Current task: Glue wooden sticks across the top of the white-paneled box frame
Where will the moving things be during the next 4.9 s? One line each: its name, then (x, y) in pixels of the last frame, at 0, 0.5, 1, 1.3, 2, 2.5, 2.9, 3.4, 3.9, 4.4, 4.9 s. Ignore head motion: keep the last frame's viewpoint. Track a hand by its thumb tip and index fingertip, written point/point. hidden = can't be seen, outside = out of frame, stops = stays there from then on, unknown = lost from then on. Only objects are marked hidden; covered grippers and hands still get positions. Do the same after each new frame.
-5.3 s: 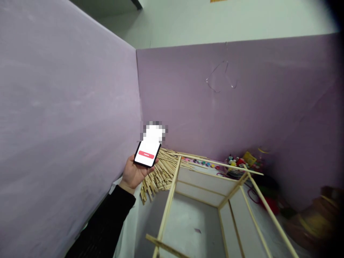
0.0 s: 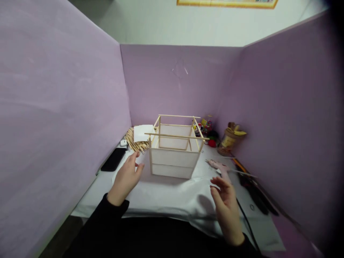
left hand: (142, 163)/(141, 153) (151, 166)/(150, 164) (148, 164)/(148, 159) (152, 164)/(151, 162) (148, 161)/(145, 157) (148, 153)/(141, 142) (147, 157)/(141, 147) (145, 155)/(141, 147) (154, 149)/(148, 140) (152, 147)/(148, 138) (148, 148)/(151, 141)
right hand: (211, 185)/(214, 179) (200, 170)/(200, 165) (195, 165)/(195, 163) (195, 167)/(196, 166) (214, 161)/(215, 157) (216, 145)/(218, 139) (212, 144)/(222, 139) (218, 145)/(225, 139) (214, 144)/(214, 142) (216, 145)/(215, 138) (215, 144)/(213, 140)

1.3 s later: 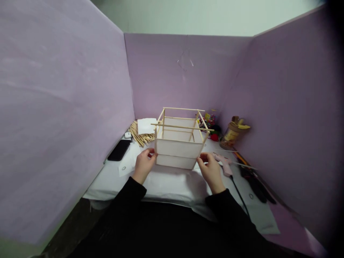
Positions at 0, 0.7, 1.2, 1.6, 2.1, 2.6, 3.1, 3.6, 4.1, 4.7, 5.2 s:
left hand: (156, 154)/(156, 152) (154, 149)/(150, 146) (155, 141)/(148, 131) (153, 145)/(148, 136) (152, 144)/(147, 136) (160, 138)/(155, 129) (158, 136)/(154, 127) (154, 137)/(157, 130) (152, 137)/(157, 130) (158, 145)/(156, 135) (155, 146)/(153, 139)
right hand: (198, 157)/(199, 157) (217, 151)/(218, 148) (219, 136)/(222, 130) (216, 135)/(226, 130) (222, 135)/(229, 130) (218, 135)/(218, 133) (220, 135)/(219, 129) (219, 135)/(217, 131) (219, 135)/(217, 131) (225, 147)/(222, 144) (268, 177)/(266, 183)

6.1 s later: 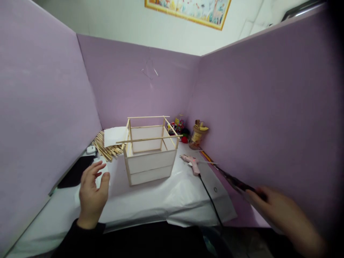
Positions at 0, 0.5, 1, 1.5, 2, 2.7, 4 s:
black cutting shears: (239, 185) (207, 167) (194, 165) (184, 163) (182, 160) (180, 158) (177, 157)
left hand: (107, 171)/(106, 165) (159, 166)/(164, 162) (171, 141)/(173, 137) (172, 140)/(173, 139) (173, 139)/(172, 140) (173, 140)/(173, 140) (171, 140)/(171, 141)
right hand: (247, 188)/(249, 195) (202, 174)/(201, 174) unknown

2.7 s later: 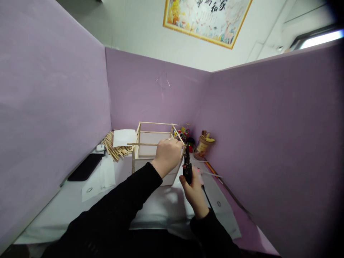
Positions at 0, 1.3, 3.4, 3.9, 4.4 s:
black cutting shears: (187, 166) (185, 163) (197, 183) (190, 183) (198, 186)
right hand: (181, 175)/(184, 167) (177, 170)/(180, 171) (187, 187)/(187, 188) (184, 187)/(185, 182) (186, 200)/(186, 196)

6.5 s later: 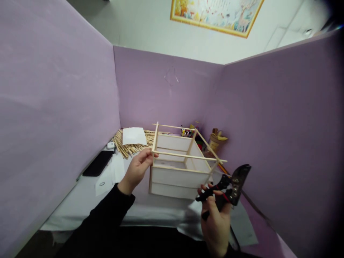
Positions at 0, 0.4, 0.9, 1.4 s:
white-paneled wooden box frame: (180, 163) (159, 166) (159, 166) (165, 163)
black cutting shears: (226, 192) (206, 154) (206, 161) (217, 174)
left hand: (153, 154)/(157, 156) (192, 201)/(191, 175) (178, 183)/(183, 174) (155, 168)/(160, 171)
right hand: (208, 195)/(209, 192) (199, 159)/(201, 158) (200, 168)/(201, 163) (215, 179)/(211, 174)

